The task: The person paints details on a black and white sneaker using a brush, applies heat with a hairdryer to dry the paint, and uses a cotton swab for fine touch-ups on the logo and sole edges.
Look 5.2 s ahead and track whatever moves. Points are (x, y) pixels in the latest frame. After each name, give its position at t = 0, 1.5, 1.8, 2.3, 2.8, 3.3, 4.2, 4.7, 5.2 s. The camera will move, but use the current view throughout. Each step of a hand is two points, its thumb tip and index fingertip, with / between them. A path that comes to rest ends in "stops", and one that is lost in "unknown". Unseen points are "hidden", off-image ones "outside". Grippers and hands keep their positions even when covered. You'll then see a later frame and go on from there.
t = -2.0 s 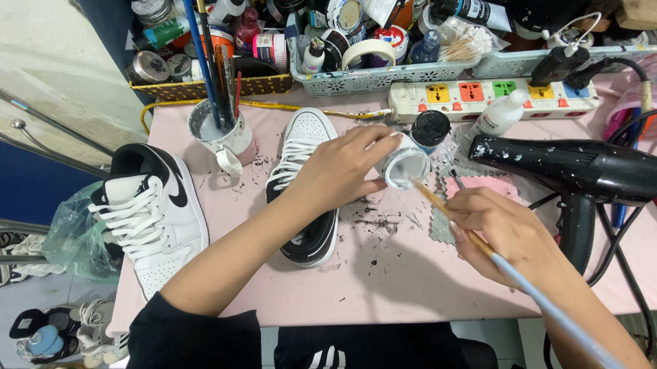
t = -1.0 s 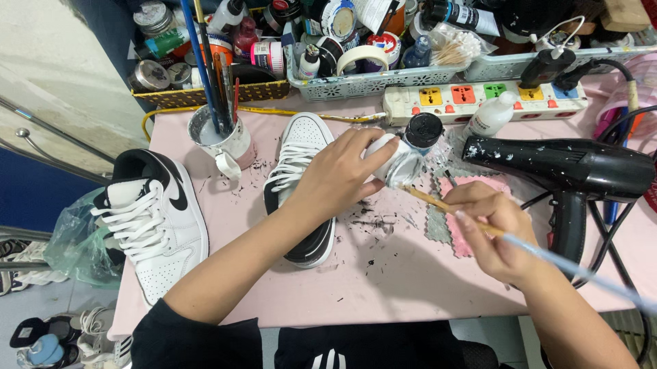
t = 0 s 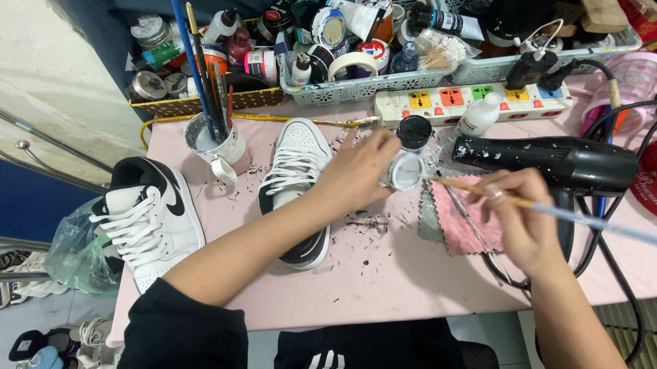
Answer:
small jar of white paint: (404, 170) (382, 164) (385, 156) stops
wooden paintbrush with blue end: (534, 205) (556, 175) (541, 201) (523, 220) (513, 215) (517, 209) (469, 233) (445, 206) (436, 193)
black and white sneaker: (296, 184) (296, 184) (296, 184) (296, 182) (288, 156) (283, 190) (303, 193) (308, 195) (308, 195)
left hand: (387, 189)/(393, 150) (383, 187)/(375, 122) (291, 206)/(291, 197) (322, 226)/(302, 214) (277, 174)/(276, 161) (293, 231)/(267, 205) (341, 232)/(317, 214) (354, 237)/(329, 227) (355, 239)/(328, 228)
right hand: (496, 191)/(499, 193) (556, 163)/(528, 170) (535, 198)/(537, 218) (521, 207)/(503, 211) (520, 227)/(517, 223) (531, 237)/(514, 225) (441, 214)/(445, 223) (406, 190)/(424, 183) (391, 185)/(403, 177)

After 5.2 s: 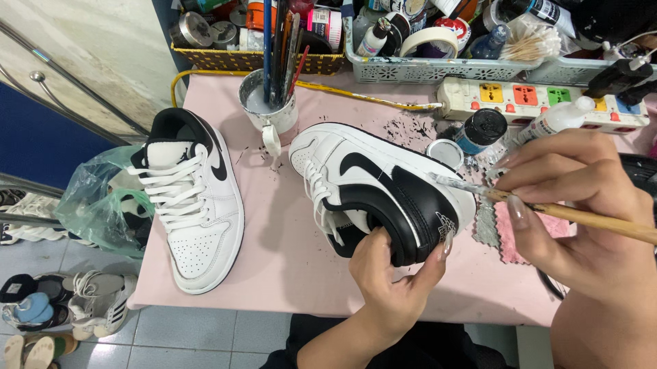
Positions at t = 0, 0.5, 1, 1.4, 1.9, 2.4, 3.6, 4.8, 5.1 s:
wooden paintbrush with blue end: (580, 216) (577, 217) (584, 221) (577, 218) (582, 221) (591, 221) (588, 223) (601, 239) (605, 248)
right hand: (507, 196)/(538, 191) (504, 198)/(529, 187) (519, 200)/(542, 187) (492, 203)/(513, 190) (506, 205)/(527, 190) (520, 199)/(545, 187) (509, 205)/(531, 193) (515, 221)/(540, 205) (532, 225)/(548, 213)

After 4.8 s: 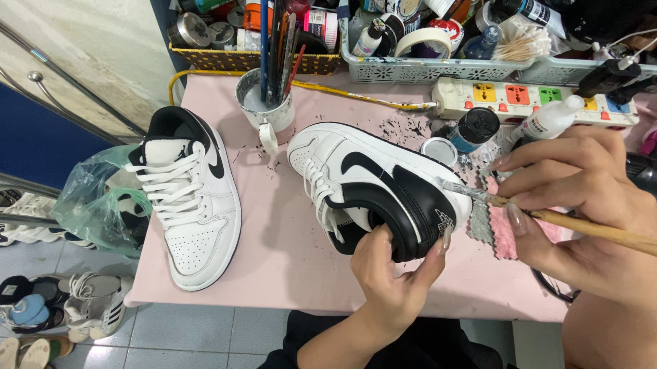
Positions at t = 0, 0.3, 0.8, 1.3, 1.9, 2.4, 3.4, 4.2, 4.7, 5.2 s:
wooden paintbrush with blue end: (587, 228) (591, 237) (577, 265) (562, 289) (575, 280) (566, 246) (581, 281) (581, 298) (579, 298) (584, 303)
black and white sneaker: (378, 188) (377, 187) (373, 179) (372, 175) (375, 174) stops
left hand: (443, 240)/(417, 229) (442, 240)/(413, 227) (420, 222)/(391, 199) (417, 214)/(387, 191) (420, 214)/(388, 190) (426, 213)/(397, 194) stops
right hand: (506, 213)/(529, 196) (522, 217)/(536, 204) (511, 217)/(546, 220) (509, 233)/(538, 242) (523, 228)/(554, 240) (493, 200)/(524, 199) (523, 230)/(556, 234) (518, 240)/(553, 248) stops

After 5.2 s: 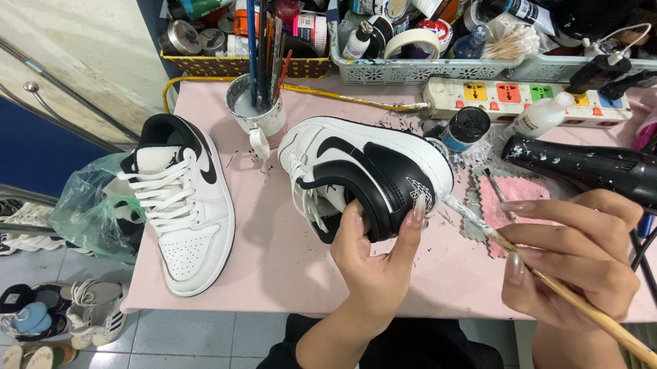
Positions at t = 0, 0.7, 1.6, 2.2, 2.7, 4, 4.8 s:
wooden paintbrush with blue end: (570, 297) (567, 295) (567, 304) (598, 252) (621, 217) (614, 304) (613, 305)
black and white sneaker: (366, 176) (366, 177) (366, 177) (364, 189) (390, 184) (364, 156) (366, 158)
left hand: (415, 214)/(386, 192) (415, 214)/(388, 193) (415, 214)/(383, 194) (409, 238)/(380, 217) (415, 268)/(387, 241) (435, 279)/(435, 241) (426, 277)/(436, 240)
right hand: (503, 238)/(536, 244) (504, 238)/(540, 247) (503, 245)/(533, 252) (584, 249)/(598, 227) (625, 252)/(597, 251) (575, 263)/(599, 278) (576, 266)/(601, 285)

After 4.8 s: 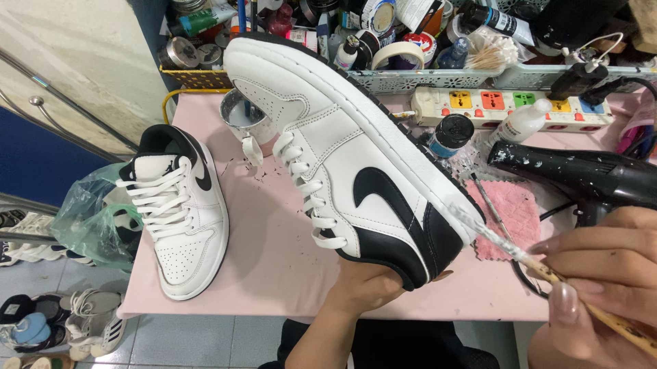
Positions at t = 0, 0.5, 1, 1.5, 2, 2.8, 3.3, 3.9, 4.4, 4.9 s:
wooden paintbrush with blue end: (580, 297) (574, 301) (580, 307) (565, 294) (575, 302) (565, 297) (564, 292) (565, 298) (571, 306) (576, 317)
left hand: (413, 277)/(423, 242) (388, 279)/(415, 231) (382, 278)/(410, 221) (438, 271)/(427, 239) (383, 278)/(411, 227) (437, 276)/(427, 242) (439, 268)/(427, 244) (404, 270)/(421, 234) (401, 265)/(421, 225) (443, 272)/(414, 268)
right hand: (547, 261)/(568, 278) (534, 272)/(555, 286) (554, 265)/(558, 279) (513, 249)/(535, 262) (534, 259)/(551, 279) (516, 255)/(529, 265) (520, 249)/(540, 261) (517, 263)/(529, 269) (536, 266)/(560, 283) (538, 277)/(538, 279)

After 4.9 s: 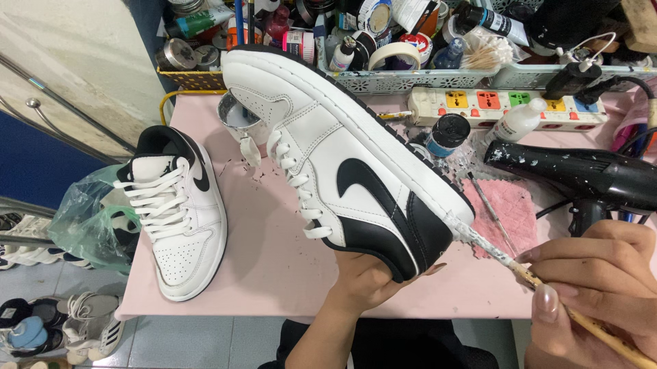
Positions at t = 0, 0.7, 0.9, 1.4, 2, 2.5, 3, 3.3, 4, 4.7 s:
wooden paintbrush with blue end: (570, 312) (561, 325) (559, 326) (553, 332) (545, 334) (584, 320) (500, 278) (485, 276) stops
black and white sneaker: (345, 163) (356, 173) (360, 177) (359, 183) (373, 191) (372, 197) (374, 211) (380, 215) (382, 213) (342, 202)
black hair dryer: (587, 175) (587, 175) (587, 175) (587, 175) (587, 175) (587, 175) (587, 175) (587, 175) (644, 183) (633, 200)
left hand: (439, 269)/(409, 265) (432, 267)/(406, 254) (422, 264)/(391, 235) (414, 259)/(379, 227) (408, 254)/(370, 224) (370, 232)/(339, 205) (365, 239)/(352, 209) (331, 246)/(349, 204) (457, 267)/(427, 229) (421, 240)/(394, 215)
right hand: (532, 272)/(531, 275) (533, 277)/(584, 291) (528, 283)/(582, 296) (521, 289)/(544, 305) (520, 299)/(561, 311) (565, 286)/(595, 287) (479, 237)/(473, 222) (529, 231)/(540, 216) (607, 252)/(611, 252) (624, 281)/(646, 284)

